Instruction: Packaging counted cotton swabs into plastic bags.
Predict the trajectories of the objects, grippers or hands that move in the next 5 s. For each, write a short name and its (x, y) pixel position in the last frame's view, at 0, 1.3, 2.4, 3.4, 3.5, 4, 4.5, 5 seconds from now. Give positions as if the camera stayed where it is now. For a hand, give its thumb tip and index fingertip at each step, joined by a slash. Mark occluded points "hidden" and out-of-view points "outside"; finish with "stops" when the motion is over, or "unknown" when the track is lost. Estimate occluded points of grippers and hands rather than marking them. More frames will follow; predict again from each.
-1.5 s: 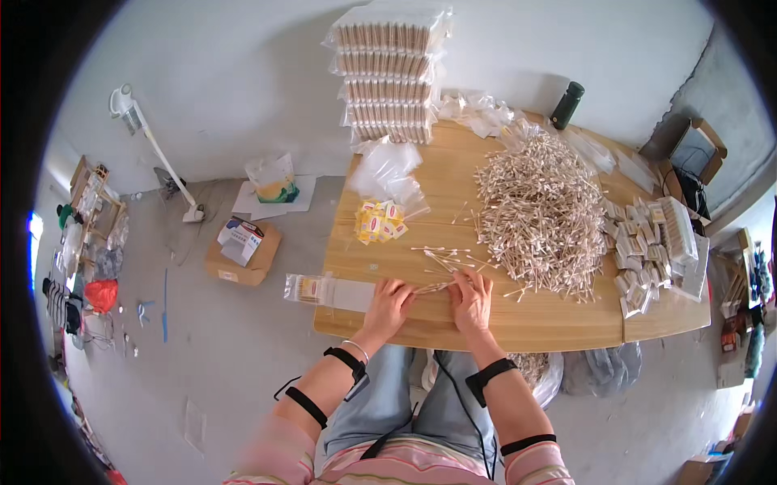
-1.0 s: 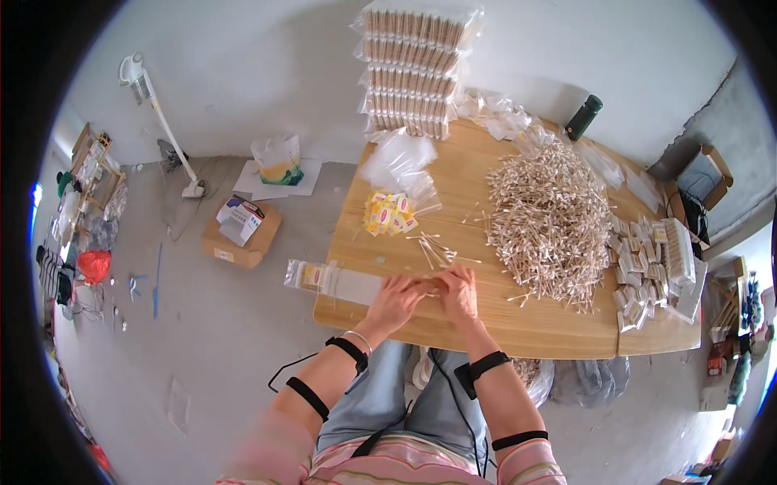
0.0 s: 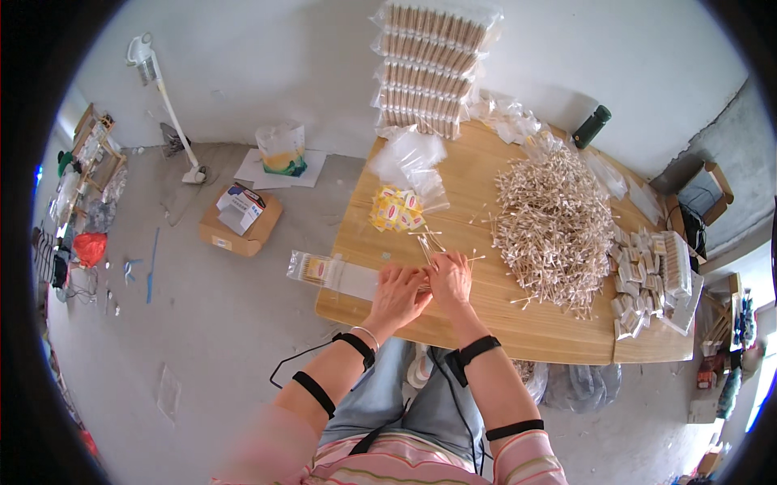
bunch of cotton swabs: (424, 285) (426, 288) (428, 281) (406, 289) (405, 291) (406, 300) (413, 297) (413, 297)
left hand: (428, 295)/(424, 276) (425, 303)/(411, 267) (435, 294)/(422, 257) (389, 274)/(385, 253) (388, 275)/(385, 255) (388, 272)/(386, 256) (389, 271)/(387, 255) (397, 286)/(392, 264)
right hand: (429, 267)/(432, 262) (448, 287)/(452, 270) (445, 290)/(447, 276) (400, 302)/(413, 269) (399, 312)/(409, 278) (417, 305)/(416, 297) (420, 316)/(423, 307) (428, 290)/(433, 272)

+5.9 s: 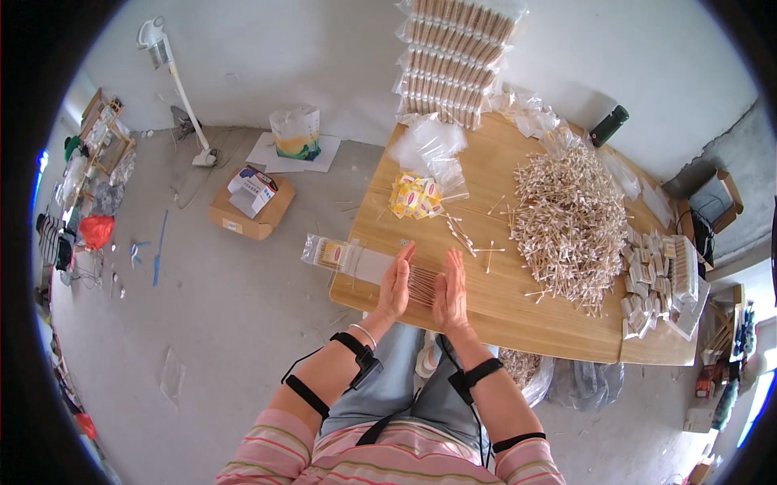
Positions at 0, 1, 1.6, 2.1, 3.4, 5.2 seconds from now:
left hand: (402, 259)/(411, 243) (401, 258)/(413, 243) (392, 251)/(403, 237) (391, 253)/(402, 237) (404, 272)/(411, 255) (392, 263)/(393, 254)
right hand: (438, 275)/(448, 254) (412, 319)/(417, 281) (443, 280)/(459, 253) (439, 268)/(450, 245) (435, 279)/(436, 263) (439, 280)/(443, 259)

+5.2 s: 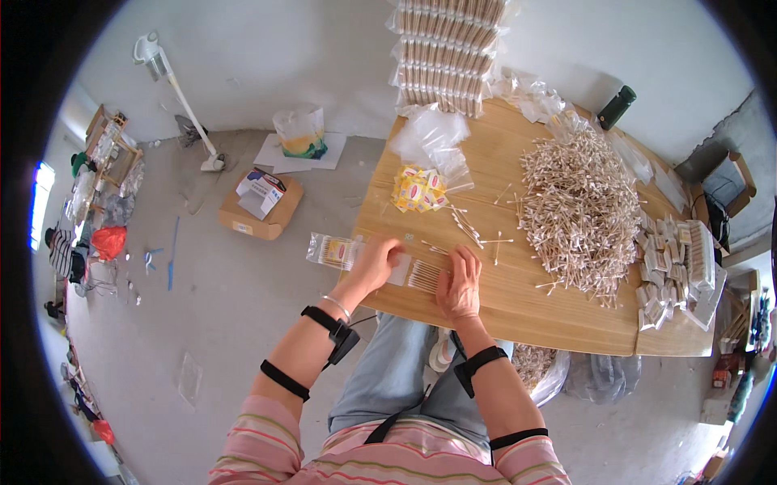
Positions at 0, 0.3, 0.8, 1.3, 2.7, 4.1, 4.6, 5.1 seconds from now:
left hand: (399, 258)/(400, 249) (384, 290)/(397, 265) (386, 290)/(407, 268) (383, 326)/(387, 310) (396, 322)/(400, 302) (352, 323)/(348, 305) (374, 351)/(383, 329) (415, 315)/(417, 296)
right hand: (447, 274)/(451, 252) (450, 273)/(453, 252) (447, 274)/(452, 252) (452, 273)/(453, 252) (451, 272)/(454, 252) (449, 275)/(453, 253) (447, 274)/(452, 252) (466, 272)/(465, 254)

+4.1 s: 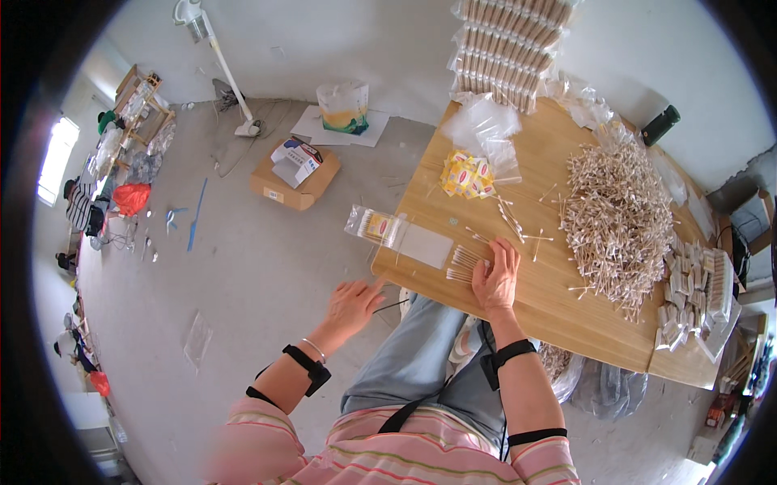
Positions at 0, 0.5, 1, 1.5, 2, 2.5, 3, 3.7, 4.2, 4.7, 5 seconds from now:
left hand: (380, 301)/(379, 283) (398, 332)/(410, 311) (447, 301)/(452, 281) (463, 273)/(456, 230) (457, 268)/(458, 244) (458, 266)/(457, 238) (458, 267)/(458, 240) (458, 267)/(460, 247) (458, 265)/(462, 240) (459, 261)/(453, 228) (458, 264)/(453, 234)
right hand: (485, 264)/(492, 243) (483, 263)/(491, 242) (503, 264)/(505, 246) (487, 278)/(486, 262) (483, 273)/(482, 265) (479, 261)/(477, 256) (484, 262)/(483, 256) (510, 261)/(513, 255) (483, 258)/(486, 252) (487, 267)/(487, 250) (505, 259)/(505, 248)

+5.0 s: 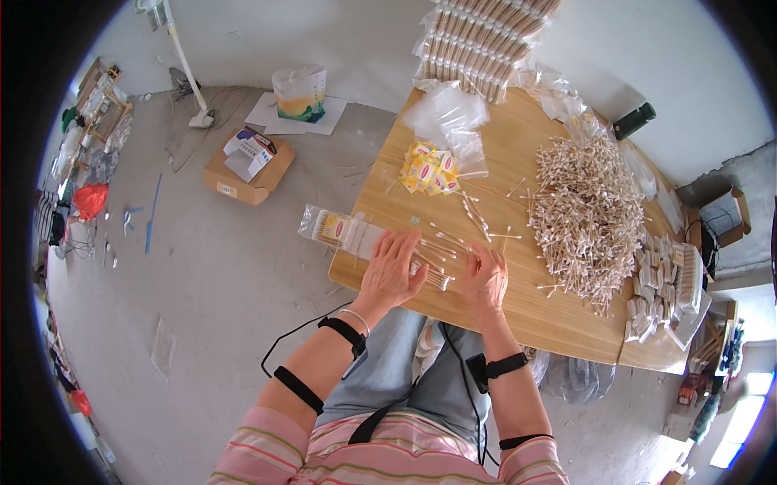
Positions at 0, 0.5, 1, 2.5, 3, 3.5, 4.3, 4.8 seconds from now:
left hand: (421, 265)/(415, 233) (429, 270)/(422, 238) (424, 268)/(421, 236) (402, 252)/(408, 228) stops
right hand: (470, 257)/(470, 246) (457, 249)/(458, 243) (459, 242)/(458, 247) (457, 278)/(457, 273) (458, 267)/(461, 261) (438, 272)/(436, 254) (455, 250)/(458, 245) (451, 244)/(452, 235)

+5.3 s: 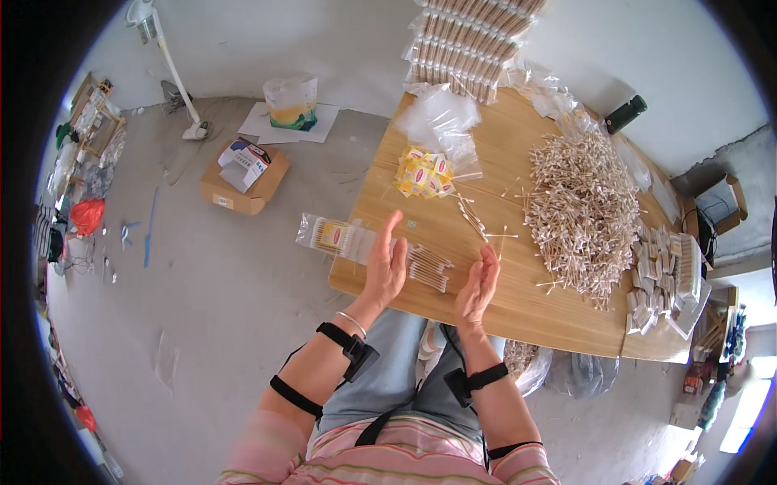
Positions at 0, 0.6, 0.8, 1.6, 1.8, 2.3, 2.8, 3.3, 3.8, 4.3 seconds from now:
single cotton swab: (501, 236) (501, 236) (501, 236) (501, 236) (501, 236) (486, 247) (448, 251) (446, 248) (436, 239) (424, 273)
left hand: (405, 242)/(397, 216) (399, 240)/(405, 219) (402, 242)/(410, 221) (396, 241)/(405, 221) (400, 242)/(405, 221) (401, 240)/(406, 221) (401, 240)/(406, 221) (401, 240)/(406, 222) (409, 240)/(413, 224) (425, 265)/(432, 255)
right hand: (472, 261)/(475, 248) (440, 256)/(443, 240) (442, 255)/(444, 240) (483, 257)/(499, 247) (510, 255)/(516, 254) (495, 253)/(497, 253) (495, 248)/(493, 242) (459, 261)/(462, 257) (441, 256)/(441, 261) (427, 287)/(426, 290)

